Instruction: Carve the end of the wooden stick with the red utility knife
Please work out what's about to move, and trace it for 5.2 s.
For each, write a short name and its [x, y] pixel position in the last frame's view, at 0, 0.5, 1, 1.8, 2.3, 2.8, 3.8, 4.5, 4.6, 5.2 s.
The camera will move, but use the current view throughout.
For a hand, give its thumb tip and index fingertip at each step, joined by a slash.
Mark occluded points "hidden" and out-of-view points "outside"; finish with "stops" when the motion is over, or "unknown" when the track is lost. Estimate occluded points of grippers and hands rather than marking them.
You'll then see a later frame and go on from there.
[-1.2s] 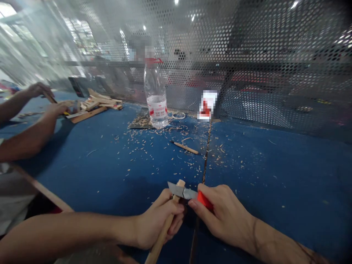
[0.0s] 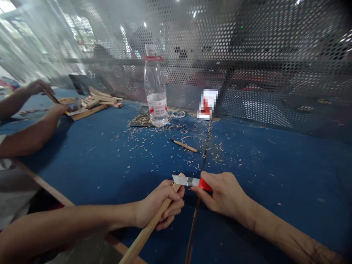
red utility knife: [200, 183] [207, 167] [200, 181] [199, 187] [206, 179] [198, 190] [196, 190] [198, 186] [200, 177] [197, 189]
wooden stick: [153, 224] [160, 216] [163, 220] [159, 226] [164, 222] [161, 223] [162, 222] [162, 221] [160, 218] [162, 218]
left hand: [180, 197]/[179, 194] [189, 186]/[180, 187] [190, 187]/[182, 189] [187, 194]/[181, 202] [192, 194]/[184, 203] [193, 193]/[186, 199] [179, 207]/[178, 198] [179, 205]/[177, 197] [178, 204]/[176, 195] [184, 196]/[180, 198]
right hand: [191, 187]/[203, 189] [202, 167]/[212, 174] [198, 182]/[199, 187] [193, 190]/[200, 192] [201, 179]/[206, 188] [191, 192]/[200, 202] [190, 191]/[198, 200] [193, 186]/[199, 189] [197, 176]/[204, 182] [191, 190]/[199, 201]

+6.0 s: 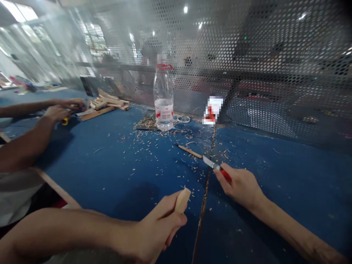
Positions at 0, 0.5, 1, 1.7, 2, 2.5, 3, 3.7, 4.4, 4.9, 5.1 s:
red utility knife: [219, 169] [203, 195] [204, 199] [210, 184] [205, 195] [205, 195] [206, 194] [208, 194] [207, 193] [224, 168] [216, 183]
wooden stick: [175, 217] [164, 225] [165, 226] [167, 218] [166, 220] [167, 218] [164, 220] [164, 221] [164, 223] [162, 229] [163, 225]
left hand: [186, 210]/[185, 201] [192, 207]/[183, 207] [187, 209]/[183, 212] [196, 199]/[185, 194] [190, 209]/[186, 199] [192, 207]/[187, 198] [187, 208]/[184, 198] [192, 206]/[186, 197] [190, 206]/[186, 197] stops
right hand: [215, 170]/[220, 179] [197, 198]/[206, 209] [198, 201]/[204, 209] [203, 185]/[208, 191] [197, 195]/[208, 208] [197, 196]/[208, 208] [197, 194]/[207, 203] [201, 193]/[210, 201] [199, 194]/[209, 198] [217, 169]/[225, 178] [211, 182]/[217, 191]

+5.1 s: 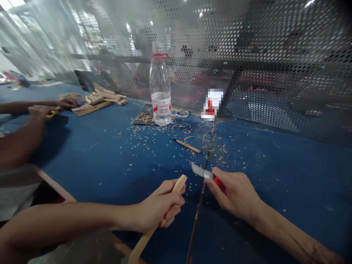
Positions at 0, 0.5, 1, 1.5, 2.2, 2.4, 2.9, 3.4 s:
red utility knife: [213, 177] [203, 193] [210, 167] [204, 175] [205, 175] [205, 174] [206, 175] [206, 190]
left hand: [184, 202]/[182, 193] [184, 211]/[181, 202] [191, 198]/[178, 199] [199, 192]/[190, 194] [192, 175]/[191, 197] [189, 179]/[185, 198] [193, 173]/[182, 198] [184, 182]/[185, 195]
right hand: [208, 177]/[214, 186] [195, 195]/[204, 199] [204, 170]/[211, 178] [198, 176]/[207, 180] [199, 175]/[207, 180] [200, 176]/[208, 181] [199, 176]/[209, 182] [199, 189]/[209, 200]

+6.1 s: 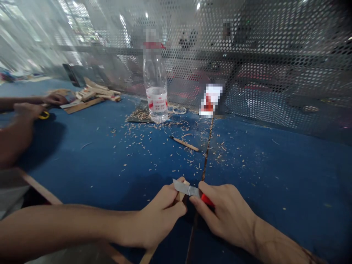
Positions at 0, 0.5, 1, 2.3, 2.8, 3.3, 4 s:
red utility knife: [201, 194] [203, 192] [228, 156] [203, 190] [201, 199] [203, 192] [212, 168]
wooden stick: hidden [163, 225] [175, 210] [162, 224] [164, 222] [161, 227] [164, 230]
right hand: [192, 194]/[204, 206] [195, 192]/[205, 197] [221, 155]/[227, 167] [198, 183]/[208, 189] [191, 200]/[203, 211] [195, 189]/[205, 195] [206, 169]/[213, 175]

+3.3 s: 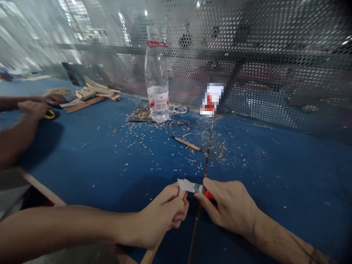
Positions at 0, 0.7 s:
red utility knife: [205, 191] [213, 168]
left hand: [183, 212]/[183, 202] [204, 202]/[189, 198]
right hand: [197, 188]/[206, 194] [207, 168]/[214, 174]

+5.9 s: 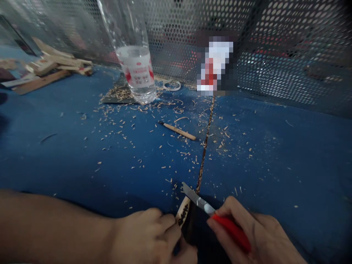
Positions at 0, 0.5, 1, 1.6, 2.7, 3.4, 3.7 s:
red utility knife: [215, 215] [212, 222] [209, 222] [212, 217] [208, 220] [218, 211] [233, 219]
wooden stick: [181, 219] [183, 215] [183, 215] [185, 214] [184, 213] [169, 251] outside
left hand: [177, 261]/[182, 251] [181, 257]/[186, 251] [182, 259]/[187, 251] outside/[179, 253] [185, 257]/[180, 255] [188, 246]/[179, 251] [179, 224]/[184, 213]
right hand: [212, 222]/[220, 231] [209, 227]/[215, 233] [204, 226]/[219, 238] [206, 221]/[207, 222] [208, 225]/[208, 228] [209, 209]/[208, 207] [215, 206]/[214, 201]

